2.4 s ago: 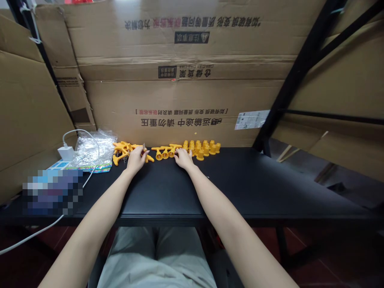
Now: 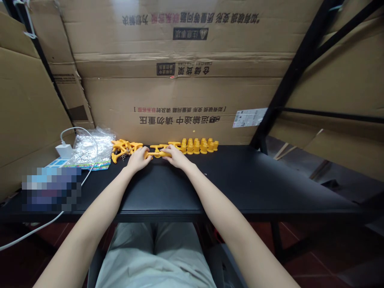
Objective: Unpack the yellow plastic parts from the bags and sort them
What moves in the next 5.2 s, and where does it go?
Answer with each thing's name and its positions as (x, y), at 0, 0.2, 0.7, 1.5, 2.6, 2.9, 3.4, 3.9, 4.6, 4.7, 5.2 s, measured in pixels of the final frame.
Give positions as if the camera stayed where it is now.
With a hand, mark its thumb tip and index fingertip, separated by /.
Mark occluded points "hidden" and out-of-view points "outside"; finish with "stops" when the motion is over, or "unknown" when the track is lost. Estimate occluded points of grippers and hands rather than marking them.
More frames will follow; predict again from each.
yellow T-shaped handle: (151, 154) (149, 156) (147, 153) (147, 152) (149, 152) (149, 151) (149, 150) (169, 138) (165, 144) stops
yellow plastic cone: (164, 154) (164, 154) (164, 152) (163, 151) (165, 151) (165, 151) (165, 150) (176, 146) (168, 150) stops
right hand: (164, 158)/(160, 151) (165, 157)/(159, 151) (163, 153)/(166, 151) (164, 151)/(168, 152) (166, 144)/(170, 155) (167, 143)/(171, 154) (167, 143)/(166, 151) (173, 147)/(174, 143) (169, 154)/(167, 148) stops

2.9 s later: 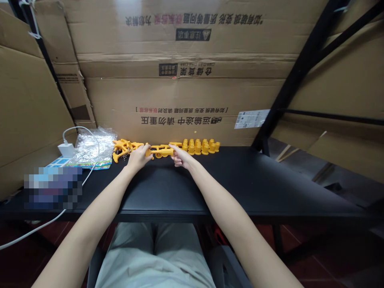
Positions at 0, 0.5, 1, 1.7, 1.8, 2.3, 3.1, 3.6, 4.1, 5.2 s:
yellow T-shaped handle: (151, 151) (150, 151) (171, 139) (166, 145) (166, 144) (167, 144) (167, 144) (167, 144) (167, 144) hidden
yellow plastic cone: (167, 151) (166, 151) (177, 146) (169, 150) (169, 151) (169, 151) (170, 152) (170, 152) (170, 152) hidden
yellow T-shaped handle: hidden hidden hidden hidden hidden (142, 152) (147, 155) (146, 155) (140, 143) (141, 146)
yellow plastic cone: (185, 145) (185, 145) (185, 145) (185, 145) (185, 145) (185, 145) (186, 145) (186, 146) (184, 158) (164, 156)
left hand: (150, 154)/(151, 149) (150, 153)/(150, 148) (155, 159)/(156, 152) (157, 158)/(157, 155) (157, 159)/(158, 155) (157, 158)/(158, 152) (144, 158)/(150, 155) (143, 158)/(147, 155) (143, 149)/(138, 139) (145, 145)/(138, 140)
right hand: (168, 144)/(173, 155) (169, 143)/(167, 151) (175, 148)/(176, 144) (171, 155)/(169, 148) (171, 154)/(169, 149) (170, 154)/(168, 148) (186, 151)/(183, 142) (188, 151)/(186, 147) (185, 150)/(184, 150) (164, 160)/(163, 154)

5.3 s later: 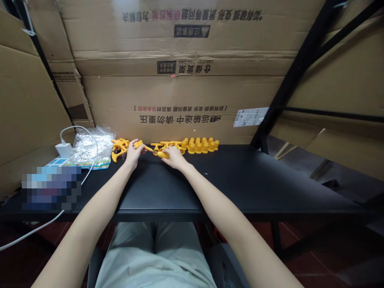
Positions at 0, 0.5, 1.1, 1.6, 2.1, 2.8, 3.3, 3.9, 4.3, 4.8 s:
yellow T-shaped handle: (140, 145) (149, 153) (148, 153) (149, 152) (150, 151) (149, 153) (149, 153) (148, 152) (156, 136) (153, 143)
yellow plastic cone: (163, 154) (163, 154) (163, 152) (164, 151) (165, 151) (163, 151) (164, 150) (164, 150) (168, 139) (152, 148)
left hand: (145, 145)/(139, 139) (151, 154)/(153, 149) (146, 157)/(147, 152) (148, 155)/(149, 151) (149, 155)/(150, 150) (152, 156)/(150, 152) (152, 156)/(150, 152) (152, 156)/(150, 152) (145, 152)/(143, 141) (139, 155)/(140, 150)
right hand: (162, 159)/(160, 153) (167, 157)/(163, 151) (164, 153)/(165, 151) (168, 143)/(167, 156) (168, 141)/(167, 157) (167, 152)/(165, 146) (166, 151)/(165, 146) (166, 150)/(165, 146) (167, 142)/(171, 136) (153, 151)/(148, 146)

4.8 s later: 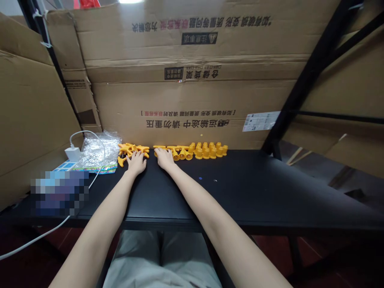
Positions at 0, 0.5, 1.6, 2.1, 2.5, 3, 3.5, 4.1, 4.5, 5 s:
yellow T-shaped handle: (121, 161) (122, 162) (144, 153) (148, 158) (149, 157) (150, 158) (151, 156) (155, 156) stops
yellow plastic cone: (199, 153) (199, 153) (200, 152) (200, 151) (199, 153) (175, 155) (172, 157) stops
left hand: (145, 160)/(146, 154) (132, 159)/(133, 152) (147, 151)/(146, 149) (150, 161)/(150, 164) (151, 158)/(152, 157) (150, 159)/(151, 158) (151, 159)/(153, 154) (155, 159)/(156, 153) stops
right hand: (160, 156)/(154, 151) (166, 156)/(165, 144) (200, 156)/(197, 148) (200, 155)/(199, 148) (196, 158)/(199, 153) (178, 158)/(173, 153) (174, 160)/(169, 154) (175, 160)/(171, 149) (176, 149)/(179, 162) (173, 156)/(174, 152)

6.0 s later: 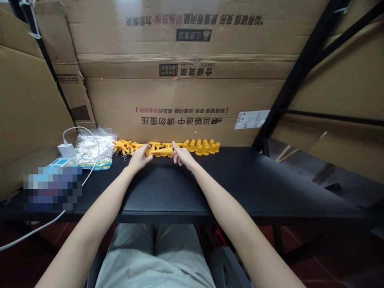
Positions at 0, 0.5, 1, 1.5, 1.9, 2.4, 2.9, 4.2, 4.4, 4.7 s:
yellow T-shaped handle: (151, 152) (150, 152) (150, 153) (150, 153) (150, 153) (150, 153) (150, 153) (150, 138) (151, 142) (153, 144)
yellow plastic cone: (166, 152) (165, 151) (165, 151) (165, 152) (165, 152) (166, 152) (165, 152) (150, 146) (150, 148) (151, 151)
left hand: (151, 155)/(152, 150) (152, 155)/(151, 150) (153, 155)/(151, 151) (153, 156)/(151, 151) (153, 156)/(151, 151) (153, 156)/(151, 151) (153, 156)/(151, 151) (135, 157)/(138, 153) (136, 157)/(138, 154) (135, 152)/(135, 154)
right hand: (171, 141)/(169, 156) (167, 153)/(168, 146) (168, 153)/(169, 148) (167, 152)/(170, 151) (167, 151)/(170, 152) (168, 148)/(173, 155) (167, 146)/(172, 154) (149, 149)/(146, 142) (148, 150)/(144, 146) (147, 153)/(145, 147)

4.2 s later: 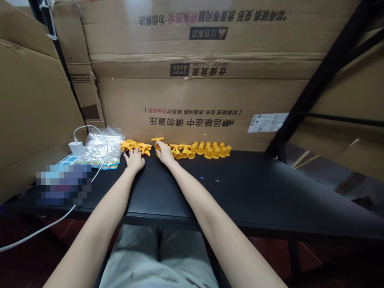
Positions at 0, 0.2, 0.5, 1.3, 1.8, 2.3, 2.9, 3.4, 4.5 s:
yellow T-shaped handle: hidden hidden hidden (146, 160) (151, 158) (142, 150) (156, 160) (154, 151) (157, 156)
yellow plastic cone: (194, 147) (194, 147) (194, 147) (194, 146) (196, 147) (203, 139) (191, 151) (185, 151) (175, 155)
left hand: (142, 158)/(145, 153) (143, 158)/(145, 154) (142, 152)/(142, 154) (152, 154)/(149, 157) (153, 150)/(150, 156) (144, 141)/(143, 145) (160, 154)/(158, 155) (155, 154)/(156, 152) (160, 160)/(159, 152)
right hand: (157, 150)/(154, 143) (155, 151)/(152, 146) (154, 154)/(152, 148) (190, 146)/(189, 146) (190, 147)/(190, 151) (198, 136)/(200, 133) (188, 153)/(188, 149) (185, 155)/(184, 148) (175, 158)/(174, 149)

